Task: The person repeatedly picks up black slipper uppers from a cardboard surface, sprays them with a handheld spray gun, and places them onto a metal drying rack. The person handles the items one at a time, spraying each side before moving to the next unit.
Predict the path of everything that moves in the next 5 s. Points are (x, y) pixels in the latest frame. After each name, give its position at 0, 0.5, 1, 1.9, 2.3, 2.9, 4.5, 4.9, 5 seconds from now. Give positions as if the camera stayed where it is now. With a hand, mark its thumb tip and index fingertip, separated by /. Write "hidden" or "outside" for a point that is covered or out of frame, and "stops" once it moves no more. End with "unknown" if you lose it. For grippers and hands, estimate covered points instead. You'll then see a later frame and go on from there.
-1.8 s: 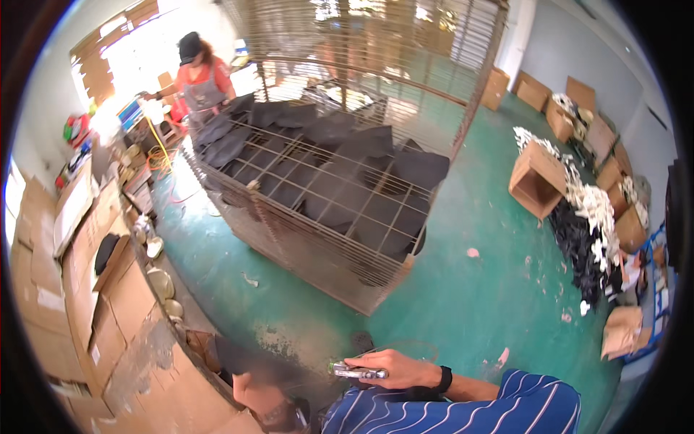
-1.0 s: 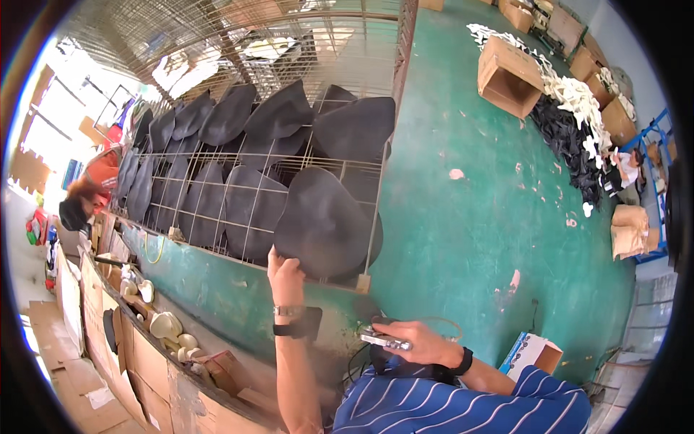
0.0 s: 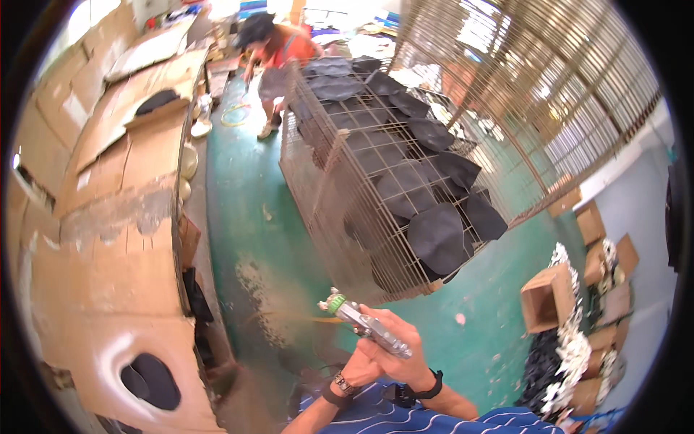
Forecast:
metal spray gun with green nozzle: (364, 323) (271, 337) (288, 366) (385, 331) (376, 333) (341, 393) (341, 398) (332, 406) (336, 408)
metal wire drying rack: (428, 152) (428, 152) (428, 152) (428, 152) (414, 141) (436, 142) (412, 145) (398, 145) (394, 145)
left hand: (400, 358)/(397, 337) (332, 348)/(333, 337) (353, 332)/(346, 321) (416, 300)/(406, 294) (407, 310)/(399, 299) (365, 338)/(353, 332) (375, 345)/(362, 337) (361, 355)/(347, 349) (362, 360)/(349, 353)
right hand: (361, 343)/(364, 306) (362, 354)/(360, 327) (446, 304)/(438, 304) unknown

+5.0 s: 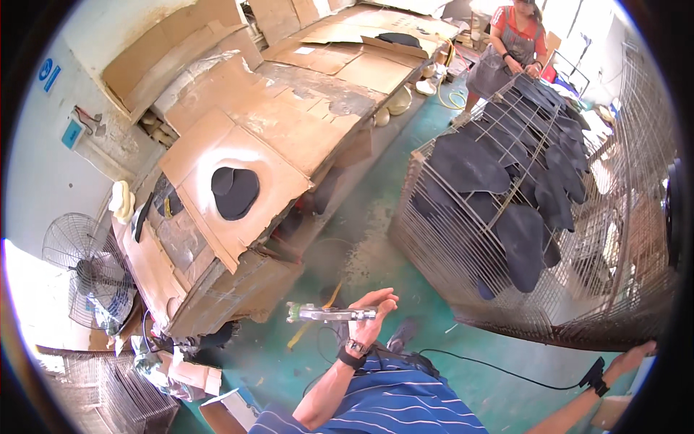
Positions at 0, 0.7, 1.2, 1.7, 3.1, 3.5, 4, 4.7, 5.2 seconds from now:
metal spray gun with green nozzle: (331, 314) (332, 278) (296, 230) (349, 145) (361, 156) (332, 176) (325, 183) (219, 216) (207, 201)
metal wire drying rack: (553, 195) (564, 190) (545, 149) (537, 142) (486, 110) (385, 55) (385, 55) (385, 55) (405, 67)
left hand: (391, 302)/(388, 290) (396, 273)/(394, 261) (357, 239)/(358, 228) (382, 154)/(381, 146) (389, 168)/(388, 164) (366, 185)/(366, 178) (343, 210)/(347, 203) (276, 218)/(282, 213) (266, 193)/(271, 189)

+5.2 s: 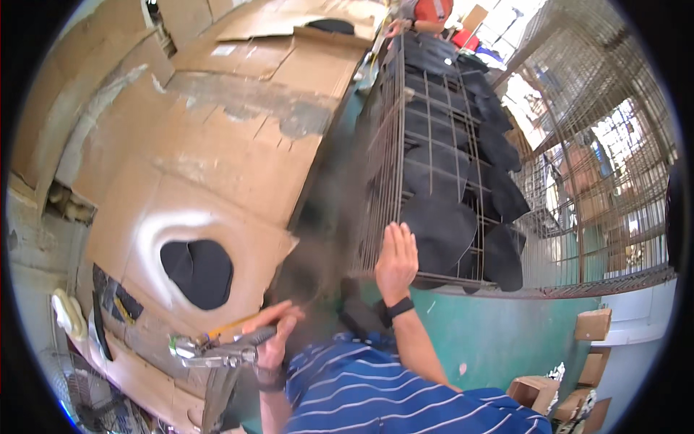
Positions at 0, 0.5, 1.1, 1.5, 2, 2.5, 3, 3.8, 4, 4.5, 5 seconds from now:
metal spray gun with green nozzle: (217, 352) (231, 359) (253, 392) (297, 389) (377, 361) (379, 363) (362, 365) (331, 367) (318, 349) (340, 362) (361, 349)
left hand: (293, 319)/(285, 301) (295, 324)/(290, 310) (313, 364)/(306, 349) (347, 367)/(341, 353) (362, 370)/(350, 346) (276, 344)/(268, 336) (290, 360)/(287, 358) (292, 361)/(286, 359) (276, 353)/(273, 350) (288, 356)/(286, 354) (288, 360)/(285, 356)
right hand: (390, 244)/(391, 228) (394, 235)/(394, 220) (379, 222)/(381, 208) (348, 393)/(323, 366) (379, 371)/(366, 350) (383, 375)/(365, 344) (374, 377)/(345, 353) (346, 374)/(311, 353) (329, 361)/(300, 335) (349, 370)/(321, 346) (367, 365)/(345, 341)

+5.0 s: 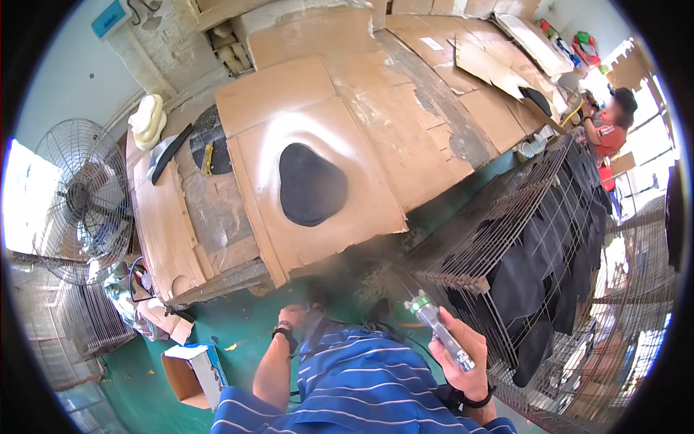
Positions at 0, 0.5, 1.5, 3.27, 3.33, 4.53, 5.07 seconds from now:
metal spray gun with green nozzle: (440, 331) (453, 353) (429, 343) (414, 334) (418, 336) (474, 321) (464, 304)
black slipper upper: (311, 186) (311, 186) (315, 175) (401, 116) (433, 137) (542, 240) (542, 240)
left hand: (301, 313)/(300, 308) (309, 283)/(309, 281) (294, 176)/(293, 176) (353, 96)/(370, 88) (384, 110)/(402, 103) (379, 214)/(379, 205) (305, 233)/(309, 224)
right hand: (429, 350)/(438, 315) (442, 366)/(453, 334) (419, 360)/(436, 328) (410, 356)/(429, 320) (414, 355)/(434, 319) (467, 339)/(482, 307) (454, 320)/(462, 285)

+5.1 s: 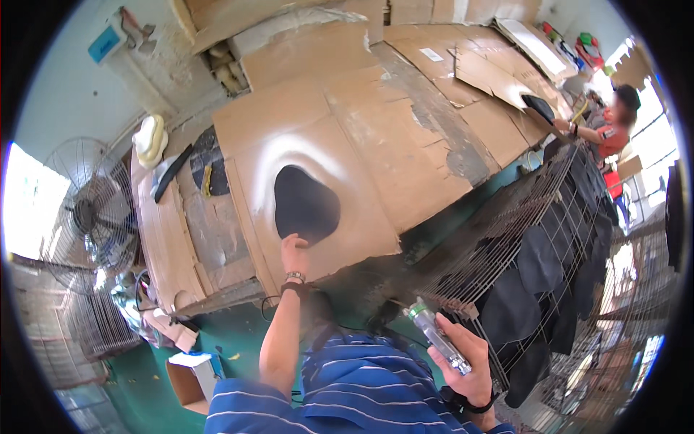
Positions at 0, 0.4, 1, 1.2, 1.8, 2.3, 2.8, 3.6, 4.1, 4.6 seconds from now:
metal spray gun with green nozzle: (438, 337) (399, 322) (401, 327) (424, 327) (422, 344) (445, 360) (430, 368) (405, 363) (409, 361) (410, 356)
black slipper upper: (306, 204) (306, 204) (306, 204) (306, 204) (306, 204) (306, 204) (306, 207) (314, 164) (317, 131) (296, 128)
left hand: (299, 253)/(303, 244) (280, 301)/(284, 295) (286, 312)/(293, 307) (288, 312)/(295, 307) (294, 308)/(301, 303) (283, 252)/(285, 245) (290, 228)/(287, 224) (292, 143)/(288, 144) (283, 116)/(291, 110) (254, 125)/(259, 115)
right hand: (428, 353)/(436, 320) (395, 339)/(397, 301) (396, 342)/(400, 307) (417, 340)/(426, 307) (414, 358)/(420, 325) (433, 375)/(443, 344) (420, 380)/(435, 349) (402, 380)/(416, 347) (405, 380)/(421, 346) (406, 373)/(421, 342)

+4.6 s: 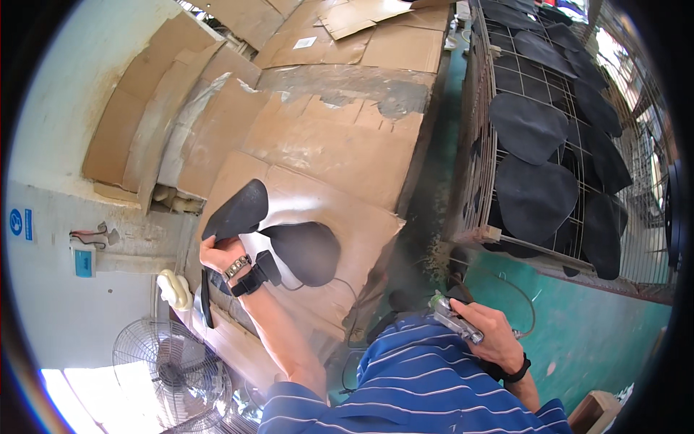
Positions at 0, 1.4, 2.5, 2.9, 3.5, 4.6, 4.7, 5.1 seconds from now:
metal spray gun with green nozzle: (454, 319) (517, 294) (527, 291) (520, 293) hidden hidden hidden (436, 287)
black slipper upper: (237, 213) (530, 50) (497, 73) (511, 73) hidden hidden hidden hidden
hinged wire grid shelf: hidden hidden hidden hidden hidden (604, 88) (582, 109) (546, 133)
left hand: (211, 236)/(209, 227) (492, 31)/(499, 32) (474, 53)/(472, 62) (483, 67)/(486, 58) unknown
right hand: (464, 334)/(454, 301) (517, 306)/(523, 280) (529, 306)/(532, 281) (522, 308)/(525, 283) (527, 298)/(532, 277) (465, 303)/(458, 280) (459, 303)/(451, 279) (442, 300)/(432, 273)

